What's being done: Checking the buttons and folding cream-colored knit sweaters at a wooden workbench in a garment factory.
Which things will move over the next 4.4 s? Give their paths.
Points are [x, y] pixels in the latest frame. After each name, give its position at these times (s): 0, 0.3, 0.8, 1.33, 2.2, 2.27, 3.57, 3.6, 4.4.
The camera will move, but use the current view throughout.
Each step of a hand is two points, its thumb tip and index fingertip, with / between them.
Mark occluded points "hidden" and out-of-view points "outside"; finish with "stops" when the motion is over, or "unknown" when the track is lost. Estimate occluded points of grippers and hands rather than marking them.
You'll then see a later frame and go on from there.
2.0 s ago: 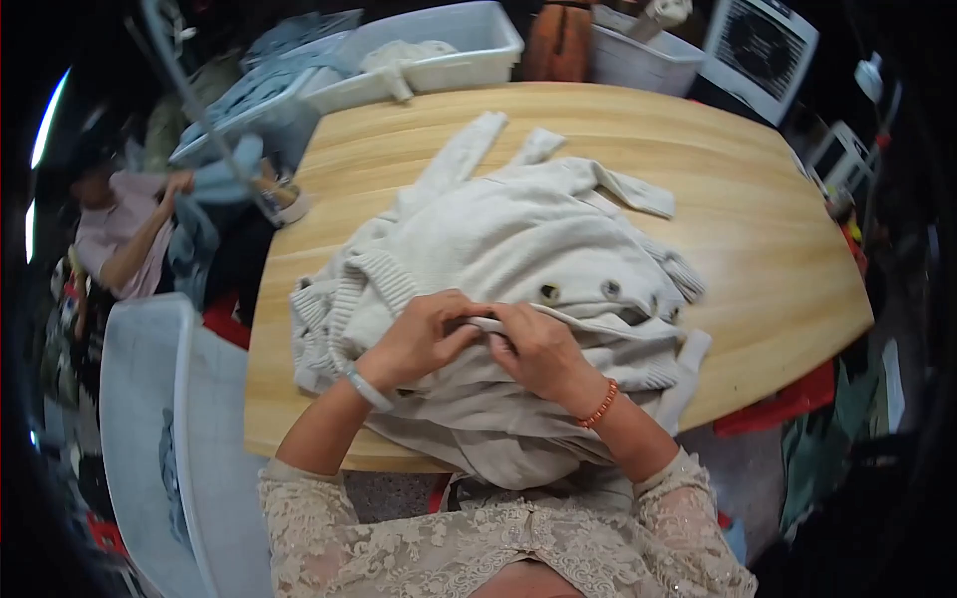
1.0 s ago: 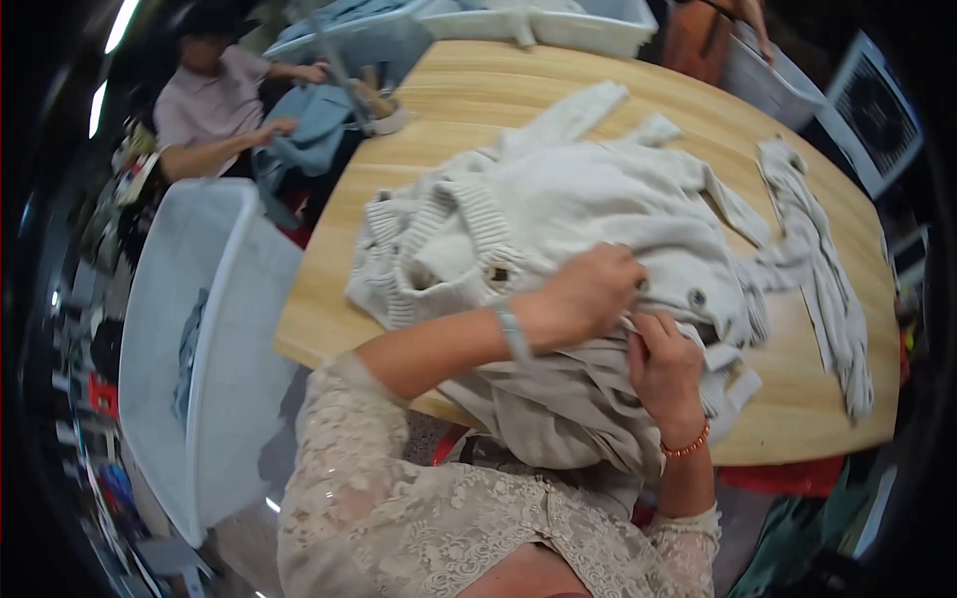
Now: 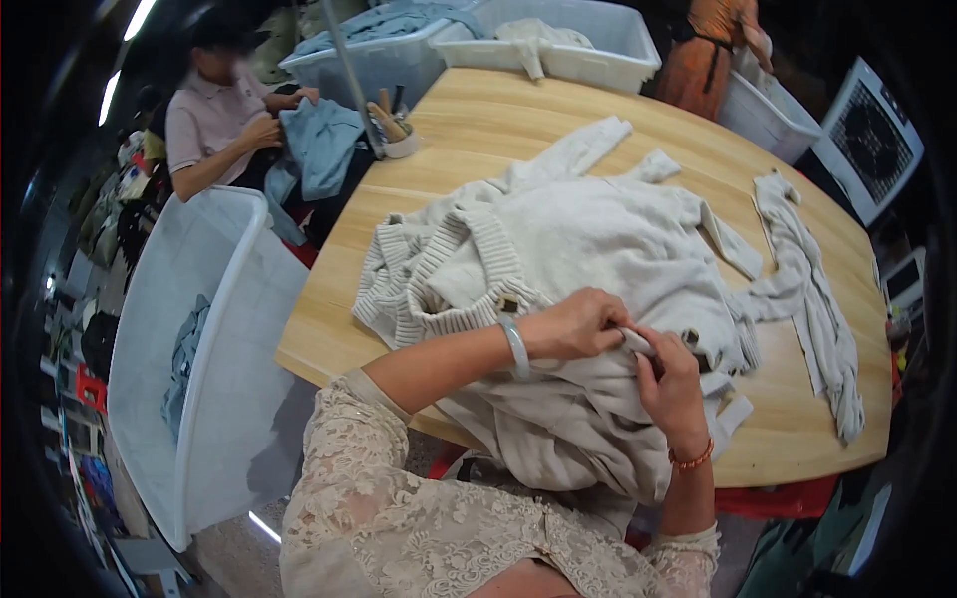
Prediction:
cream knit buttoned sweater: [583, 284] [606, 294] [634, 319] [654, 308] [672, 333] [657, 324] [665, 343] [666, 344] [650, 356]
left hand: [615, 338]/[628, 330] [606, 329]/[618, 328] [600, 328]/[608, 316] [671, 354]/[667, 353] [645, 370]/[653, 373] [639, 363]/[645, 363] [687, 374]/[684, 374] [685, 375]/[683, 374] [659, 370]/[669, 376]
right hand: [643, 358]/[640, 330] [649, 354]/[639, 331] [672, 388]/[676, 378] [659, 383]/[680, 362] [666, 398]/[665, 385] [657, 396]/[658, 384] [678, 403]/[697, 387] [678, 403]/[695, 387] [667, 409]/[674, 401]

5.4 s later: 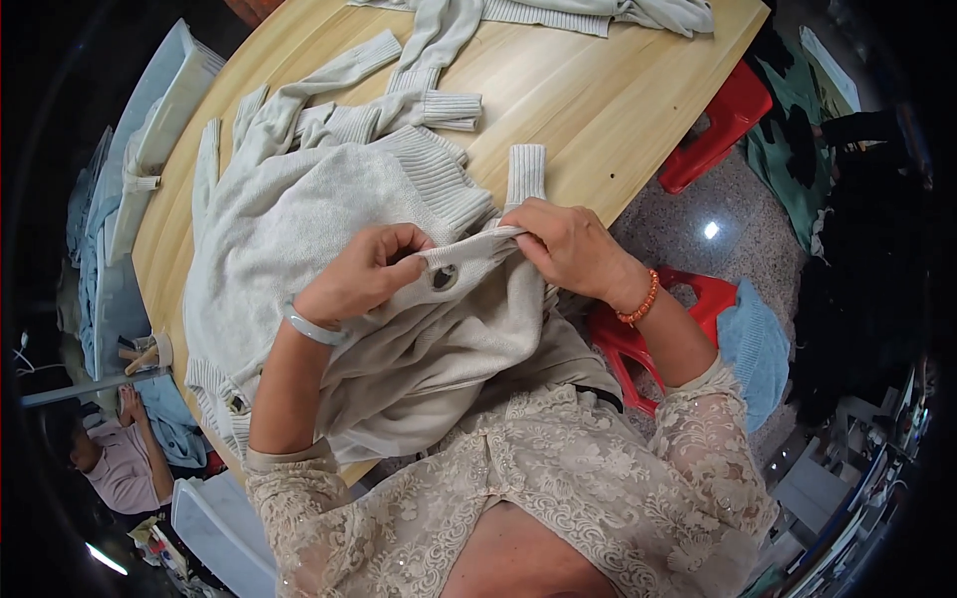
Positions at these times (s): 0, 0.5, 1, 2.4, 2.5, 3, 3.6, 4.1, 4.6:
cream knit buttoned sweater: [359, 277] [353, 274] [351, 279] [354, 279] [345, 279] [362, 254] [366, 274] [346, 291] [339, 302]
left hand: [425, 267]/[426, 267] [422, 243]/[422, 239] [446, 266]/[442, 270] [483, 258]/[496, 245] [452, 239]/[460, 225] [422, 225]/[419, 216] [458, 278]/[464, 244] [469, 257]/[473, 245] [468, 283]/[472, 255]
right hand: [522, 237]/[512, 224] [526, 242]/[523, 227] [523, 244]/[514, 230] [520, 292]/[516, 284] [515, 299]/[510, 290] [475, 267]/[479, 257] [480, 268]/[480, 236] [525, 251]/[503, 238] [490, 284]/[520, 265]

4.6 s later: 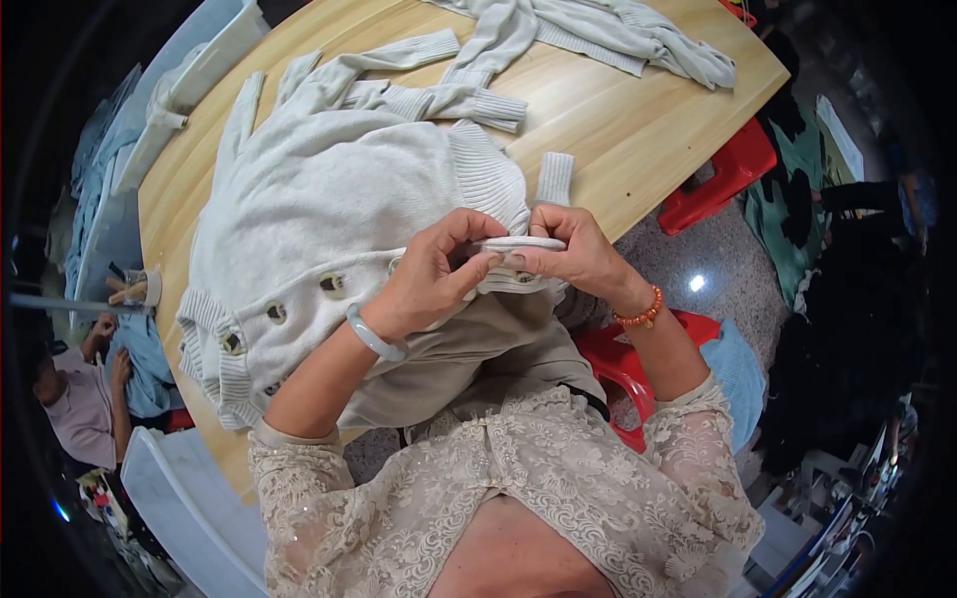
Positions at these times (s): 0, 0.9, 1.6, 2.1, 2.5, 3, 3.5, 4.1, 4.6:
cream knit buttoned sweater: [366, 254] [250, 315] [721, 306] [387, 93] hidden hidden hidden hidden hidden
cream knit buttoned sweater: hidden hidden [281, 283] [281, 283] [281, 283] [283, 308] [263, 309] [322, 255] [281, 274]
left hand: [493, 258]/[500, 234] [321, 292]/[255, 239] [613, 419]/[681, 215] [291, 71]/[321, 40] [175, 140]/[196, 118] [282, 389]/[270, 365] [110, 315]/[102, 301] [226, 397]/[202, 379] [240, 408]/[231, 404]
right hand: [513, 262]/[541, 252] [435, 280]/[419, 133] [657, 279]/[639, 208] [529, 89]/[519, 63] [488, 158]/[475, 117] [354, 312]/[314, 293] [384, 82]/[341, 65] [425, 138]/[449, 138] [406, 160]/[415, 142]

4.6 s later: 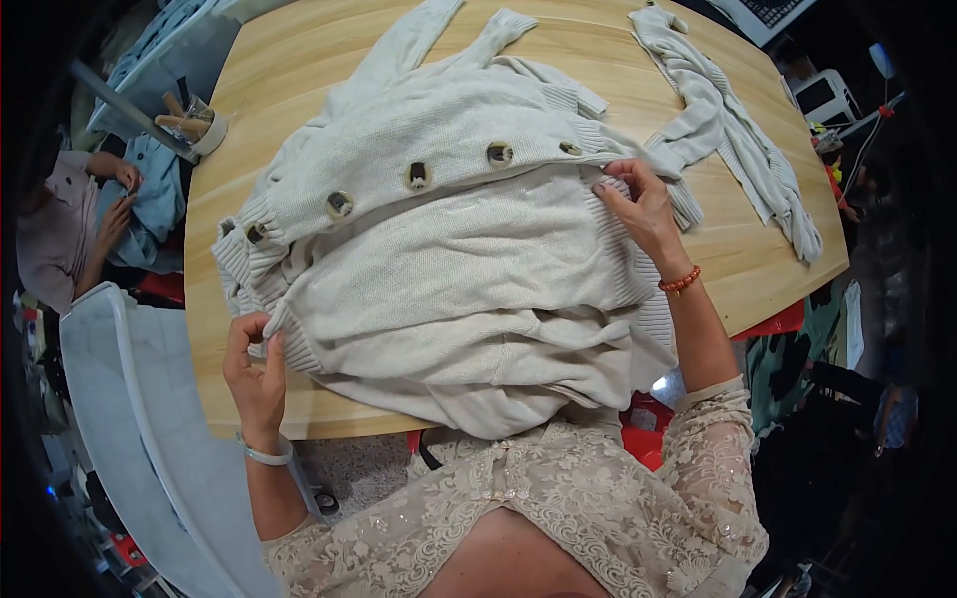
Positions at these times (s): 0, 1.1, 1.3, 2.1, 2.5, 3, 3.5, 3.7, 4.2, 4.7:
cream knit buttoned sweater: [449, 224] [413, 239] [409, 236] [415, 228] [414, 237] [413, 239] [411, 232] [422, 227] [446, 219] [470, 220]
left hand: [279, 337]/[269, 327] [312, 320]/[306, 307] [311, 306]/[305, 295] [309, 272]/[312, 261] [321, 297]/[326, 255] [310, 283]/[316, 273] [374, 298]/[381, 258] [353, 277]/[363, 241] [356, 209]/[352, 194] [364, 245]/[368, 226]
right hand: [598, 189]/[607, 176] [339, 309]/[335, 295] [351, 301]/[351, 290] [342, 299]/[313, 255] [353, 291]/[335, 255] [354, 288]/[335, 273] [407, 281]/[390, 270] [401, 276]/[385, 263] [396, 273]/[393, 258] [394, 272]/[384, 227]

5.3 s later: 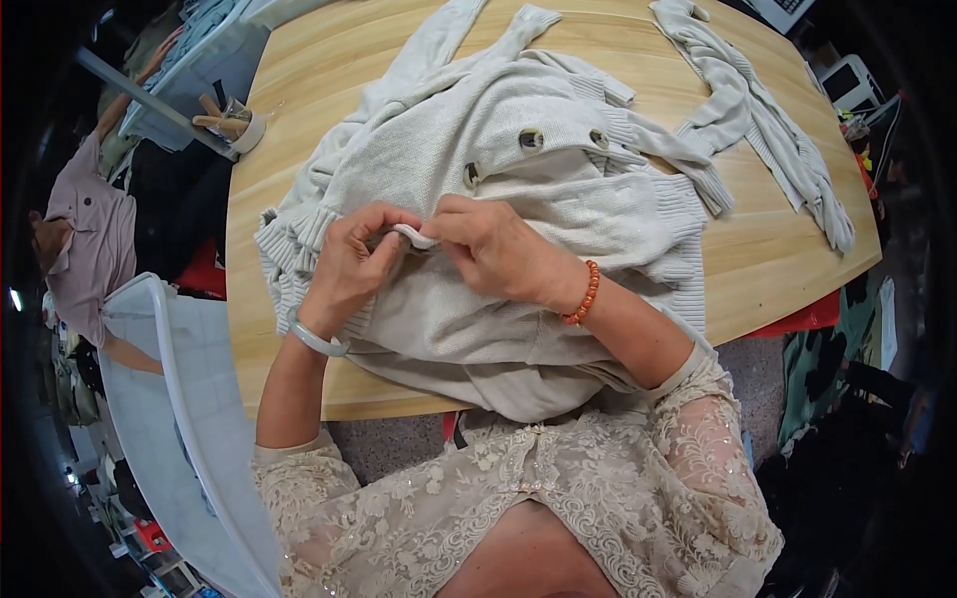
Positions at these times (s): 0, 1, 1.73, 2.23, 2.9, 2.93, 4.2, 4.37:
cream knit buttoned sweater: [486, 217] [523, 208] [505, 214] [512, 212] [533, 208] [532, 209] [545, 216] [537, 217]
left hand: [396, 237]/[412, 230] [478, 199]/[475, 197] [462, 223]/[473, 215] [438, 211]/[436, 196] [535, 190]/[532, 193] [535, 192]/[532, 193] [562, 207]/[568, 185] [571, 208]/[578, 187]
right hand: [446, 245]/[426, 231] [494, 237]/[492, 213] [516, 230]/[499, 219] [565, 228]/[571, 221] [543, 228]/[549, 194] [543, 230]/[549, 193] [593, 251]/[589, 239] [587, 251]/[585, 236]

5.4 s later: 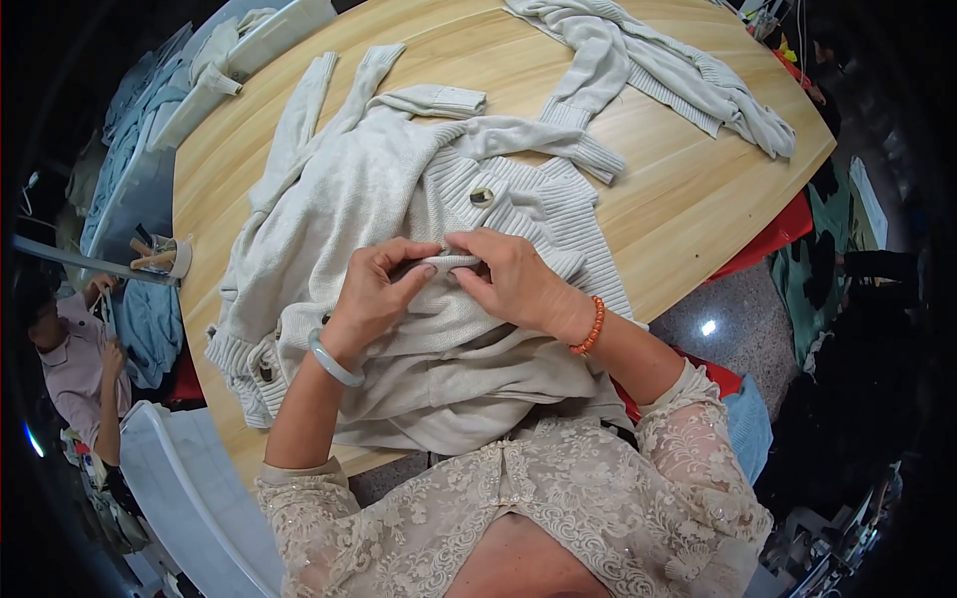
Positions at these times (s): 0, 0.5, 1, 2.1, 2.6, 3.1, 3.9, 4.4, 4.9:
cream knit buttoned sweater: [411, 266] [421, 270] [431, 279] [400, 275] [414, 272] [409, 290] [738, 401] [588, 226] hidden
left hand: [431, 273]/[437, 253] [430, 274]/[435, 268] [429, 289]/[424, 278] [505, 282]/[515, 254] [487, 269]/[495, 258] [400, 316]/[383, 244] [655, 443]/[737, 209] [556, 152]/[571, 133] [272, 124]/[280, 97]
right hand: [461, 271]/[453, 240] [472, 280]/[458, 268] [522, 303]/[525, 287] [534, 280]/[523, 246] [534, 284]/[523, 273] [632, 290]/[632, 258] [652, 222]/[648, 160] [678, 203]/[661, 175] [680, 439]/[631, 435]

